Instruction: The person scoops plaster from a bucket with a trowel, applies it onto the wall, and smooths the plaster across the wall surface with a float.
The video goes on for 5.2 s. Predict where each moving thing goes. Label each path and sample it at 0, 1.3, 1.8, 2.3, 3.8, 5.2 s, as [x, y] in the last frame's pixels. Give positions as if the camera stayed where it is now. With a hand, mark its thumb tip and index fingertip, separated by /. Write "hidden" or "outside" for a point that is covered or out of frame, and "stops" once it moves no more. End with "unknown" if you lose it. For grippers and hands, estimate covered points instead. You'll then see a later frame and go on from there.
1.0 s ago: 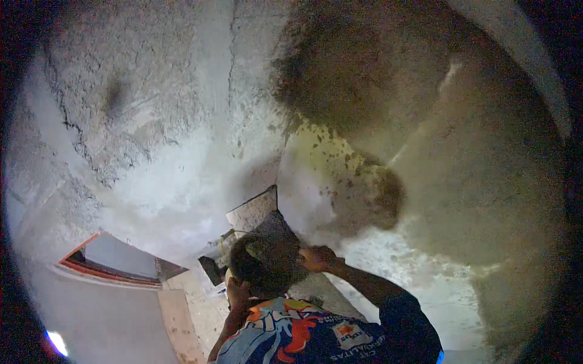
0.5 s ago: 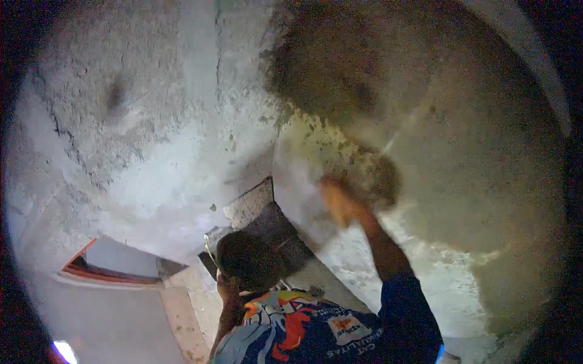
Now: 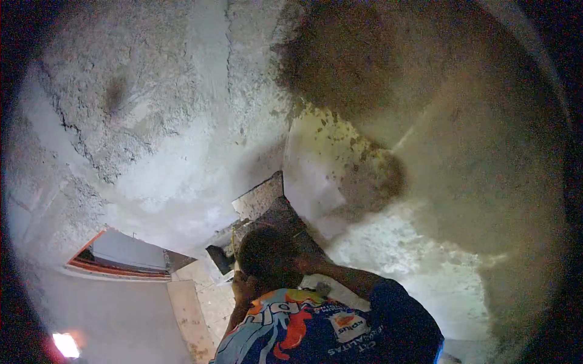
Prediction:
plaster bucket with wire handle: [267, 258] [262, 255] [251, 258] [250, 263] [237, 268] [241, 266]
wooden-handled trowel: [284, 261] [283, 266] [228, 182] [286, 173] [252, 242] [290, 13]
left hand: [251, 277]/[245, 276] [256, 281]/[247, 281] [242, 280]/[239, 280] [246, 280]/[240, 280] [235, 290]/[226, 286] [238, 291]/[234, 291]
right hand: [293, 268]/[298, 259] [294, 271]/[300, 268] [269, 183]/[274, 174] [304, 183]/[309, 182] [264, 236]/[267, 231] [299, 39]/[298, 44]

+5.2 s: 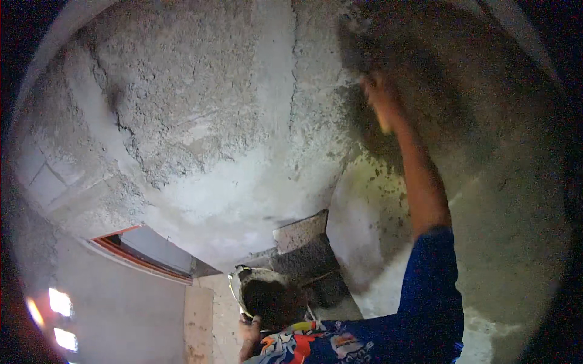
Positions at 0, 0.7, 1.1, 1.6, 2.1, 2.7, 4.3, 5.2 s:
plaster bucket with wire handle: [269, 297] [284, 297] [274, 295] [283, 292] [285, 291] [276, 288] [280, 292] [319, 306]
wooden-handled trowel: [357, 58] [298, 300] [364, 60] [309, 279] [307, 292] [402, 207] [334, 242] [308, 284]
left hand: [258, 318]/[254, 317] [271, 314]/[265, 314] [264, 314]/[260, 310] [270, 311]/[264, 310] [268, 310]/[262, 306] [258, 303]/[254, 301] [269, 311]/[262, 309] [291, 315]/[285, 304]
right hand: [365, 88]/[364, 92] [312, 306]/[315, 302] [377, 105]/[376, 100] [323, 281]/[324, 277] [315, 302]/[320, 297] [402, 228]/[403, 226] [352, 259]/[357, 253] [311, 277]/[309, 280]

